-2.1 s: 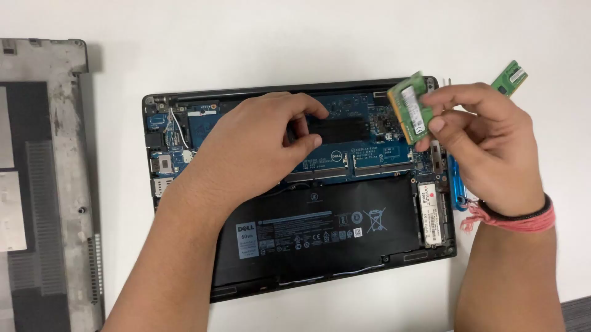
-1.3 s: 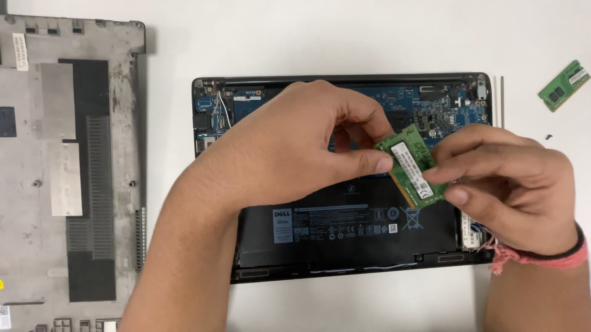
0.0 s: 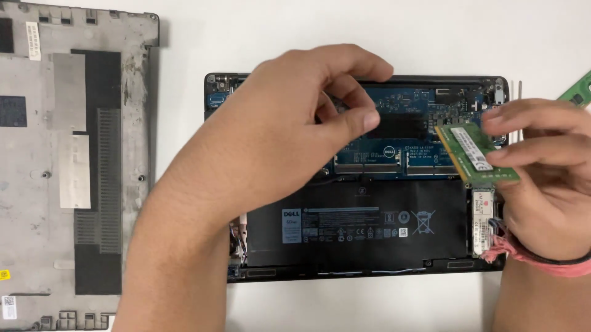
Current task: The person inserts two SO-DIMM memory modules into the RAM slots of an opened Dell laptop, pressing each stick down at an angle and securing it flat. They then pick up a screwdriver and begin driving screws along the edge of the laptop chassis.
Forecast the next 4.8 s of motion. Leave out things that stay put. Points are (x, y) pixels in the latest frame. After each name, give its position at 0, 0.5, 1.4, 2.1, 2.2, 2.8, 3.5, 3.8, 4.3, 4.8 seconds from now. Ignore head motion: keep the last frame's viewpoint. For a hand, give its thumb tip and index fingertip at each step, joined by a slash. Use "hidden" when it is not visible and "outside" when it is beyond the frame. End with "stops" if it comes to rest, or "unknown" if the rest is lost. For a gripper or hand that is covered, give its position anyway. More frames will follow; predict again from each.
green SO-DIMM memory module: (475, 153) (439, 174) (415, 157) (411, 162) (411, 161) (458, 117) (399, 177) (389, 183) (391, 185) (398, 194)
left hand: (377, 114)/(383, 74) (375, 129)/(382, 91) (385, 138)/(378, 145) (366, 176)/(352, 182) (365, 175)/(352, 179) (312, 88)/(309, 69) (262, 88)/(270, 56) (259, 87)/(265, 65) (263, 90)/(264, 72) (264, 88)/(266, 72)
right hand: (484, 159)/(501, 160) (449, 168)/(462, 123) (440, 182)/(446, 137) (448, 155)/(451, 140) (447, 155)/(450, 141) (493, 143)/(475, 120) (397, 169)/(381, 159) (382, 178)/(374, 168) (391, 178)/(377, 176) (398, 185)/(384, 182)

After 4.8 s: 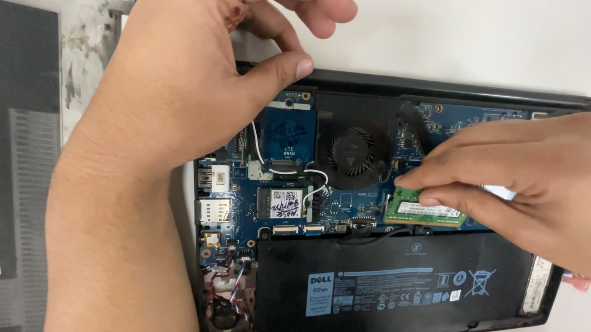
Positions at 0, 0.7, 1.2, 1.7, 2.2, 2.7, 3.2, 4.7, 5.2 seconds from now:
green SO-DIMM memory module: (428, 207) (449, 173) (454, 161) (431, 192) (429, 202) (420, 209) (423, 207) (452, 185) (452, 185)
left hand: (298, 55)/(313, 30) (297, 55)/(315, 24) (290, 54)/(304, 27) (288, 56)/(299, 35) (290, 63)/(290, 51) (279, 69)/(290, 45) (285, 56)/(290, 37) (291, 37)/outside (295, 17)/outside
right hand: (431, 198)/(410, 189) (488, 205)/(475, 177) (476, 166)/(473, 169) (463, 187)/(448, 173) (447, 196)/(442, 184) (447, 205)/(433, 199) (437, 236)/(432, 180) outside outside

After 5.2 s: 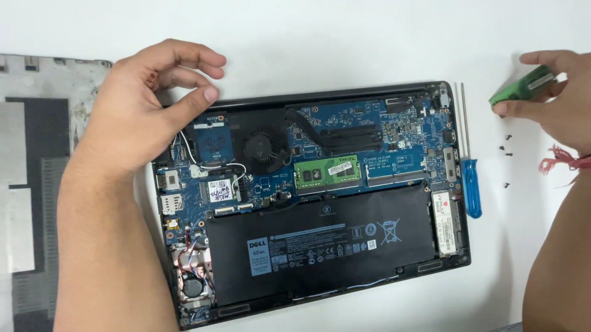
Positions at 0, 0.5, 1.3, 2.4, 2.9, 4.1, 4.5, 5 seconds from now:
green SO-DIMM memory module: (523, 87) (416, 158) (387, 117) (395, 60) (378, 53) (378, 56) (367, 94) (377, 77)
left hand: (215, 97)/(219, 65) (375, 200)/(364, 131) (388, 146)/(371, 96) (374, 92)/(393, 21) (364, 87)/(368, 25) (376, 57)/outside (360, 64)/(381, 35) (375, 41)/(385, 28)
right hand: (498, 109)/(530, 69) (435, 146)/(427, 117) (426, 131)/(418, 93) (423, 69)/outside (401, 84)/(435, 3) (387, 102)/(393, 57) (361, 134)/(365, 111) (368, 116)/(361, 83)

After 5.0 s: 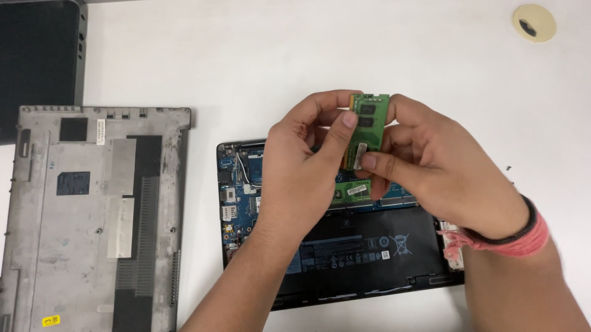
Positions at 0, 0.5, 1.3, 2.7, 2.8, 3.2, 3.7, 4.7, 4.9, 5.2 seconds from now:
green SO-DIMM memory module: (366, 133) (367, 134) (363, 139) (357, 150) (358, 155) (357, 163) (354, 181) (401, 191) stops
left hand: (352, 114)/(361, 105) (350, 112)/(363, 92) (348, 119)/(359, 112) (349, 163)/(342, 121) (351, 162)/(347, 122) (347, 163)/(343, 135) (339, 172)/(342, 152) outside/(258, 281) (310, 330)/(258, 273) (307, 330)/(259, 274)
right hand: (363, 159)/(356, 138) (373, 141)/(358, 140) (368, 146)/(356, 145) (363, 163)/(357, 157) (363, 170)/(357, 162) (368, 172)/(356, 169) (366, 192)/(357, 189) (416, 188)/(399, 174) stops

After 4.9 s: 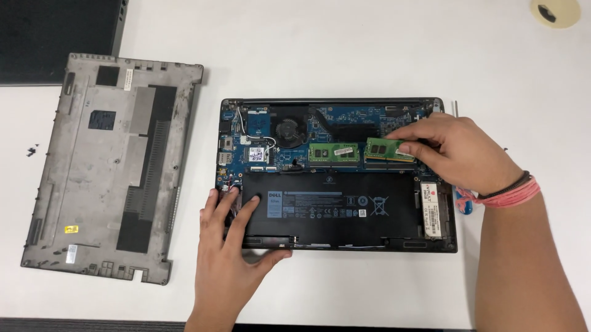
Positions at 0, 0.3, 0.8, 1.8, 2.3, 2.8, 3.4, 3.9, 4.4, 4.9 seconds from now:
green SO-DIMM memory module: (391, 150) (391, 154) (390, 153) (393, 143) (385, 153) (384, 144) (385, 133) (384, 152) stops
right hand: (402, 147)/(391, 137) (403, 148)/(391, 139) (402, 148)/(389, 142) (392, 131)/(382, 122) (378, 145)/(370, 139) (386, 133)/(374, 121) (396, 139)/(378, 130) (385, 145)/(386, 139) (379, 146)/(377, 141) (379, 146)/(378, 143)

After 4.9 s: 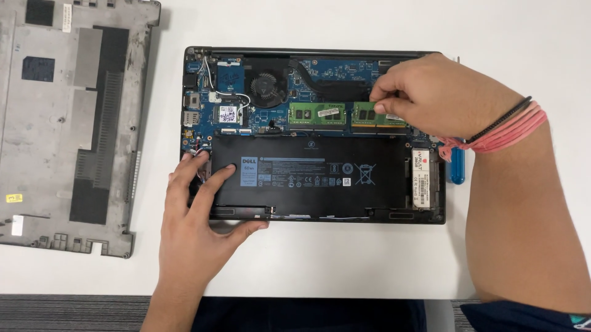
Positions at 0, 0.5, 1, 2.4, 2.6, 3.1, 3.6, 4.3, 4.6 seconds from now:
green SO-DIMM memory module: (380, 114) (382, 114) (378, 115) (378, 116) (375, 119) (366, 116) (372, 120) (366, 120) (366, 120)
left hand: (268, 229)/(231, 173) (268, 228)/(231, 173) (268, 228)/(231, 172) (266, 227)/(230, 171) (266, 226)/(228, 170) (265, 226)/(225, 169) (266, 226)/(224, 168) (260, 227)/(225, 166) (252, 224)/(221, 167)
right hand: (379, 106)/(378, 102) (383, 103)/(379, 98) (376, 105)/(374, 100) (376, 106)/(374, 102) (381, 125)/(374, 107) (390, 136)/(370, 107) (356, 154)/(366, 112) (263, 167)/(305, 116) (278, 159)/(300, 107)

